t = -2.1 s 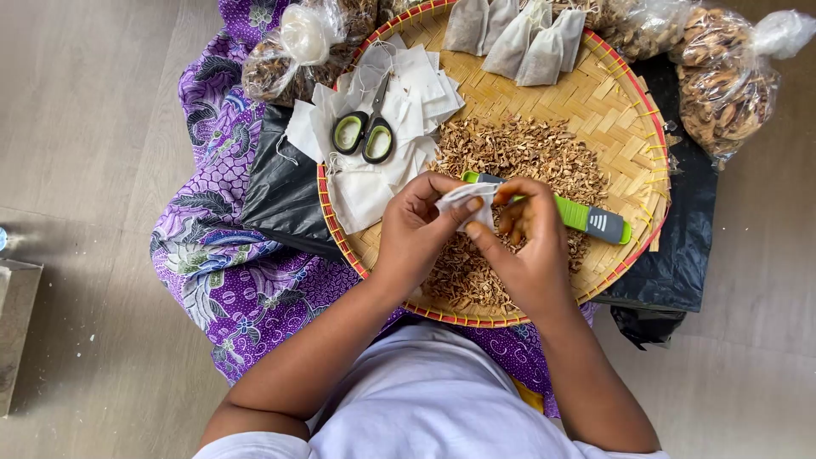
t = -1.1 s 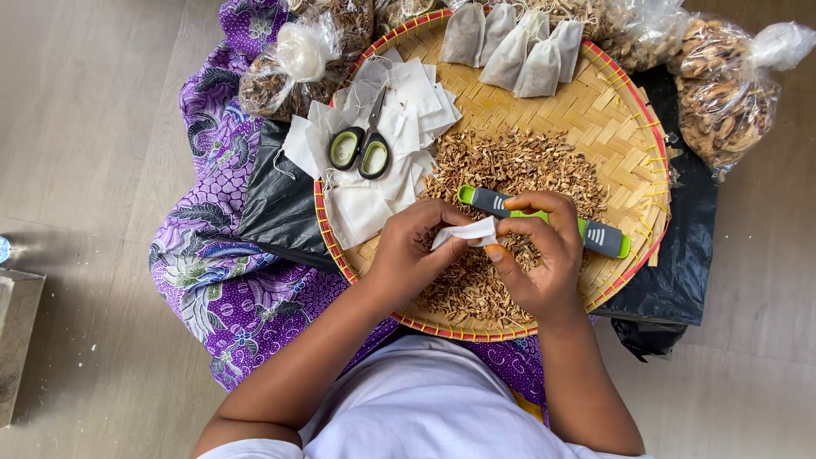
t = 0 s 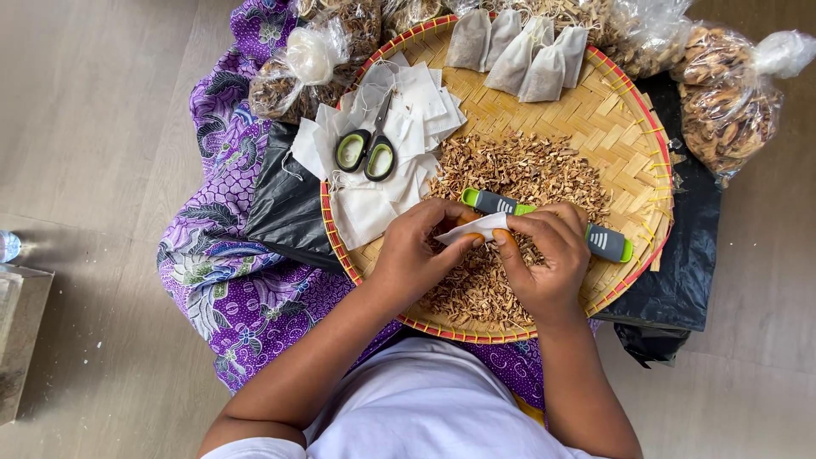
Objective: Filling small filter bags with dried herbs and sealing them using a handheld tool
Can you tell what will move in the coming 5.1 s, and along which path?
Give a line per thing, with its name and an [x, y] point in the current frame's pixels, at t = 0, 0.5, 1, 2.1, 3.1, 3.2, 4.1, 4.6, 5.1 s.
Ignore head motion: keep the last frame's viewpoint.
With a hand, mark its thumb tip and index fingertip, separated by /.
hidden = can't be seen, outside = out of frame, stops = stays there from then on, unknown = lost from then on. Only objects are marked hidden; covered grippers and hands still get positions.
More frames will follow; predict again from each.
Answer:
small white filter bag: [474, 228] [462, 208] [450, 209] [448, 205] [470, 223] [470, 223] [463, 226] stops
green and gray measuring spoon: [547, 223] [547, 223] [569, 215] [579, 205] [604, 213] [610, 214] [635, 232] stops
left hand: [479, 238]/[472, 220] [450, 213]/[448, 211] [440, 207]/[447, 198] [438, 203]/[443, 199] [466, 223]/[466, 210] [464, 227]/[470, 201] [469, 237]/[469, 223] [471, 242]/[474, 222] [463, 240]/[468, 216]
right hand: [499, 231]/[503, 225] [538, 220]/[546, 190] [540, 215]/[550, 185] [543, 223]/[533, 201] [547, 226]/[544, 201] [552, 218]/[542, 203] [576, 205]/[574, 225] [578, 213]/[573, 222] [581, 217]/[581, 224]

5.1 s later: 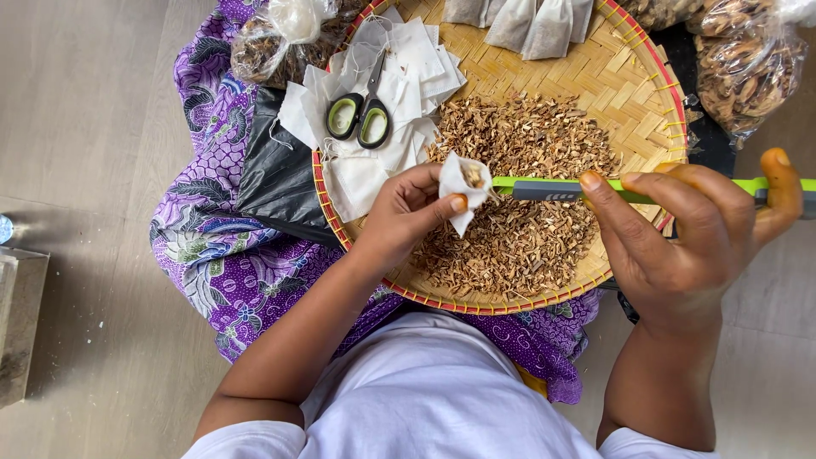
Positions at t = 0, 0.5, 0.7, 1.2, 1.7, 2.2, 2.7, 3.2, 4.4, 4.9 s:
green and gray measuring spoon: [644, 191] [621, 203] [603, 208] [637, 197] [636, 191] [591, 198] [635, 194] [658, 188] [664, 189] [575, 203]
left hand: [463, 207]/[469, 182] [465, 198]/[463, 179] [466, 194]/[463, 182] [460, 193]/[456, 175] [460, 189]/[450, 176] [457, 188]/[449, 175] [463, 191]/[462, 175] [476, 204]/[470, 177] [471, 200]/[463, 176] [474, 207]/[469, 185]
right hand: [590, 178]/[590, 185] [566, 204]/[569, 178] [567, 218]/[572, 182] [607, 199]/[628, 163] [583, 207]/[571, 172] [553, 215]/[543, 183] [594, 207]/[591, 166] [580, 174]/[570, 169] [601, 173]/[603, 154] [499, 223]/[517, 188]

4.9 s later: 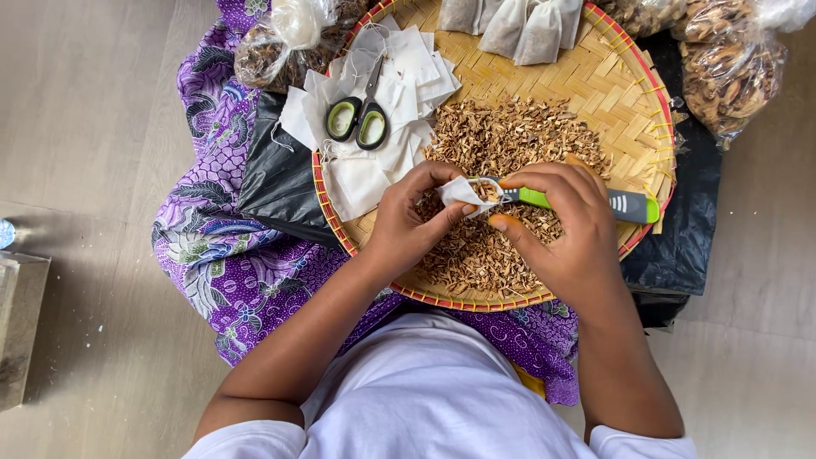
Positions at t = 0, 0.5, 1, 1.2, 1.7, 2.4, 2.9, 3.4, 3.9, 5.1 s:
small white filter bag: [468, 195] [486, 199] [463, 186] [439, 172] [439, 171] [440, 173] [440, 173] [445, 174] [458, 186] [468, 188]
green and gray measuring spoon: [567, 200] [567, 200] [567, 200] [556, 191] [553, 220] [611, 182] [583, 182] [583, 185] [614, 182] [646, 189]
left hand: [468, 204]/[463, 183] [467, 203]/[464, 196] [450, 190]/[448, 182] [431, 176]/[426, 167] [430, 176]/[425, 167] [433, 178]/[427, 169] [434, 178]/[428, 169] [440, 179]/[434, 170] [460, 193]/[458, 185] [461, 195]/[454, 184]
right hand: [492, 218]/[509, 184] [506, 198]/[512, 196] [517, 203]/[520, 166] [524, 208]/[523, 174] [512, 239]/[502, 208] [567, 191]/[571, 153] [541, 200]/[534, 173] [548, 199]/[538, 169] [561, 199]/[555, 163] [568, 175]/[551, 173]

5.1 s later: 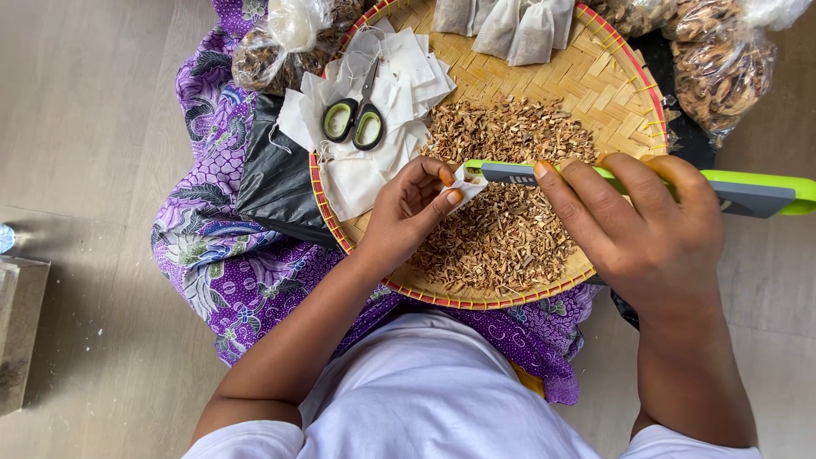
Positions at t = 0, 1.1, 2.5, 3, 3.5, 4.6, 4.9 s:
small white filter bag: [464, 187] [460, 189] [460, 189] [466, 195] [461, 191] [474, 198] [477, 198]
green and gray measuring spoon: [631, 182] [613, 189] [611, 193] [622, 193] [621, 188] [554, 192] [554, 192]
right hand: [560, 173]/[544, 171] [575, 190]/[570, 161] [569, 200]/[567, 172] [552, 183]/[549, 178] [558, 182]/[543, 181] [486, 207]/[491, 179] [499, 204]/[503, 193]

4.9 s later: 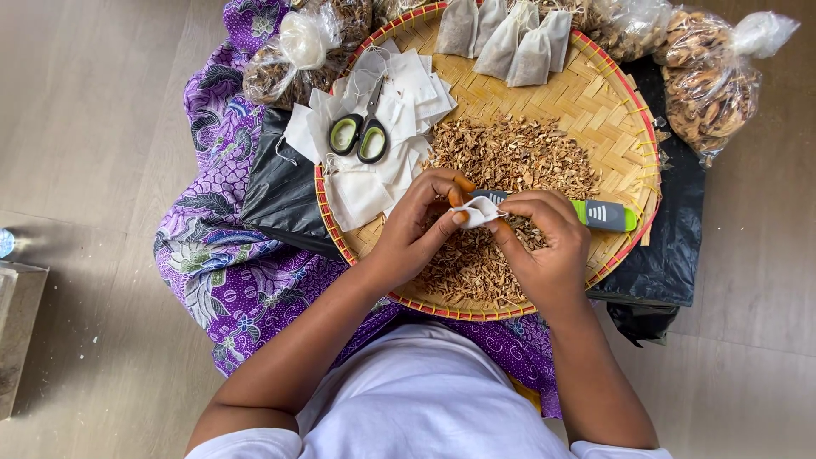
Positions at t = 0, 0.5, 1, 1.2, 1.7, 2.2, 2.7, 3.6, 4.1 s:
small white filter bag: [476, 212] [478, 211] [442, 178] [423, 168] [424, 170] [437, 174] [440, 176] [455, 200] [462, 198]
green and gray measuring spoon: [551, 209] [551, 209] [551, 209] [543, 207] [557, 233] [583, 214] [567, 220] [601, 216] [626, 205]
left hand: [463, 211]/[458, 206] [471, 217]/[464, 183] [444, 196]/[447, 180] [430, 179]/[431, 168] [429, 187]/[430, 162] [442, 188]/[446, 172] [441, 190]/[439, 166] [445, 214]/[455, 187] [468, 220]/[460, 190]
right hand: [497, 218]/[500, 208] [502, 218]/[507, 210] [520, 201]/[523, 169] [518, 220]/[521, 191] [524, 250]/[519, 227] [549, 220]/[547, 193] [526, 228]/[523, 205] [566, 215]/[566, 186] [565, 189]/[564, 192]

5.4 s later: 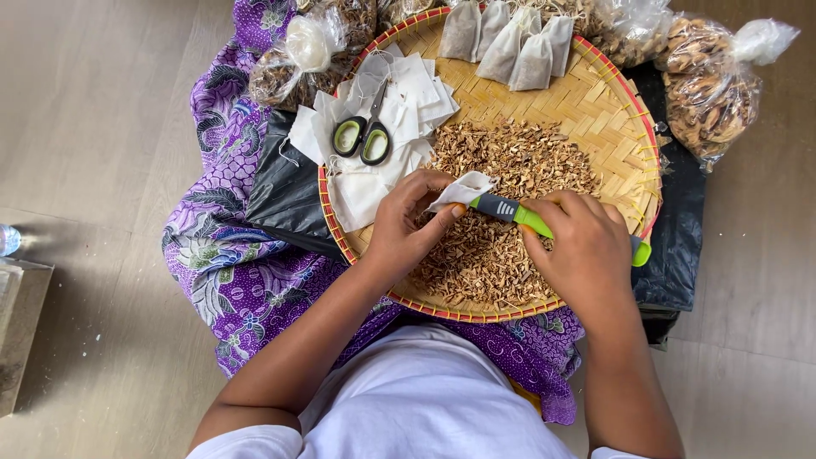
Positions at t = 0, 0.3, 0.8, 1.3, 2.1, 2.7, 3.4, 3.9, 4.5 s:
small white filter bag: [462, 191] [472, 206] [492, 215] [491, 215] [476, 201] [470, 195] [465, 191] stops
green and gray measuring spoon: [553, 226] [557, 225] [557, 225] [557, 225] [557, 225] [560, 233] [556, 261] [570, 262] [578, 232]
left hand: [457, 205]/[455, 185] [471, 217]/[468, 187] [475, 213]/[471, 202] [479, 225]/[481, 198] [469, 213]/[467, 190] [464, 206]/[463, 187] [461, 205]/[458, 185] stops
right hand: [526, 230]/[529, 207] [497, 220]/[503, 194] [496, 219]/[505, 214] [500, 219]/[509, 213] [503, 208]/[510, 184] [517, 216]/[529, 193] [511, 257]/[510, 232] [516, 266]/[513, 240] [538, 212]/[545, 190]

